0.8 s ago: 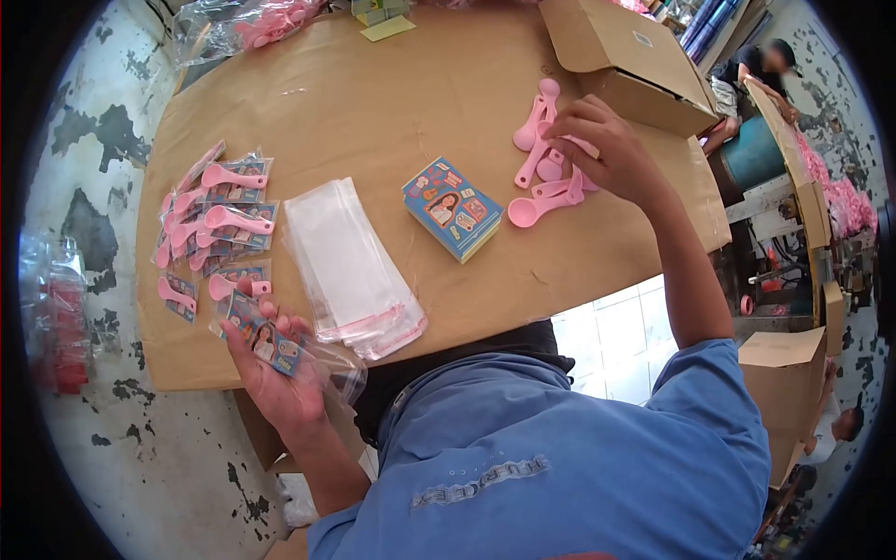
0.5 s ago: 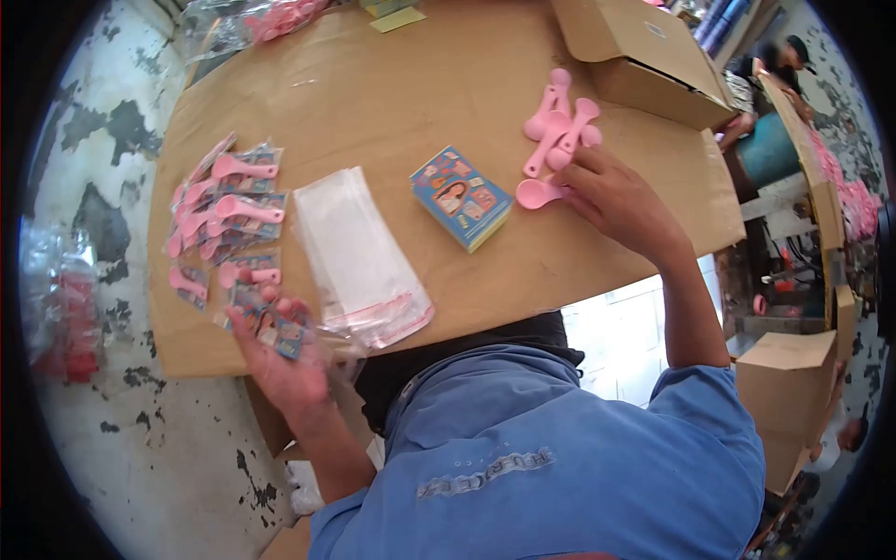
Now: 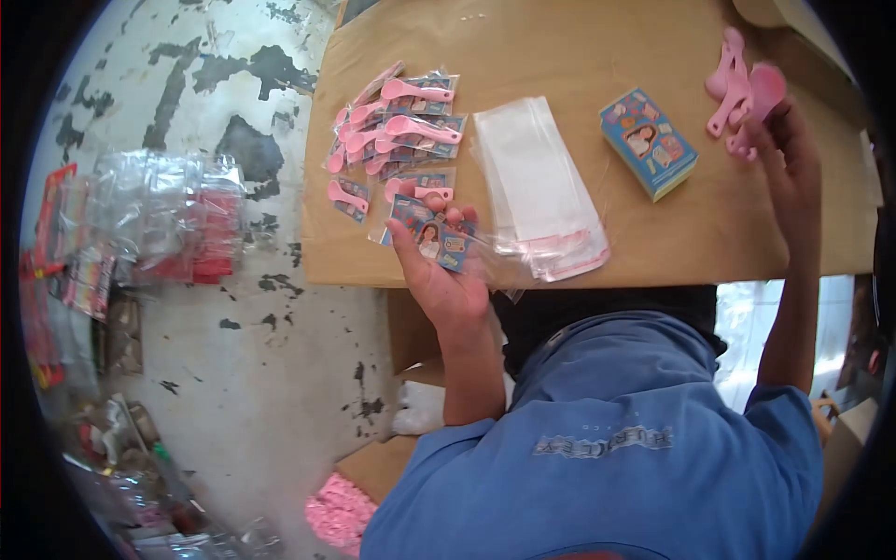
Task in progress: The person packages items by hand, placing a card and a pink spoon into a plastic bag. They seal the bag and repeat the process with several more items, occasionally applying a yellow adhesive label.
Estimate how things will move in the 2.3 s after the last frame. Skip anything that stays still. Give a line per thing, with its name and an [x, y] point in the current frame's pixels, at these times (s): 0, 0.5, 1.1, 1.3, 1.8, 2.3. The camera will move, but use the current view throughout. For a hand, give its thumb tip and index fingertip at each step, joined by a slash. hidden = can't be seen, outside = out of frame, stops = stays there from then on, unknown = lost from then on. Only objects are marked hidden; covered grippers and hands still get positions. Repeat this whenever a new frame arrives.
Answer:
clear plastic bag with blue picture card: [448, 244] [453, 229] [528, 228] [529, 230] [560, 240] [583, 216]
pink plastic spoon: [760, 102] [576, 257] [505, 214] [510, 215] [538, 209] [585, 234]
left hand: [385, 227]/[407, 185] [377, 223]/[395, 178] [459, 204]/[493, 152] [470, 201]/[504, 154] [512, 171]/[554, 138] [580, 205]/[573, 150]
right hand: [754, 124]/[752, 106] [620, 290]/[603, 262] [582, 252]/[593, 215] [577, 258]/[586, 202] [599, 223]/[555, 215] [603, 229]/[601, 149]

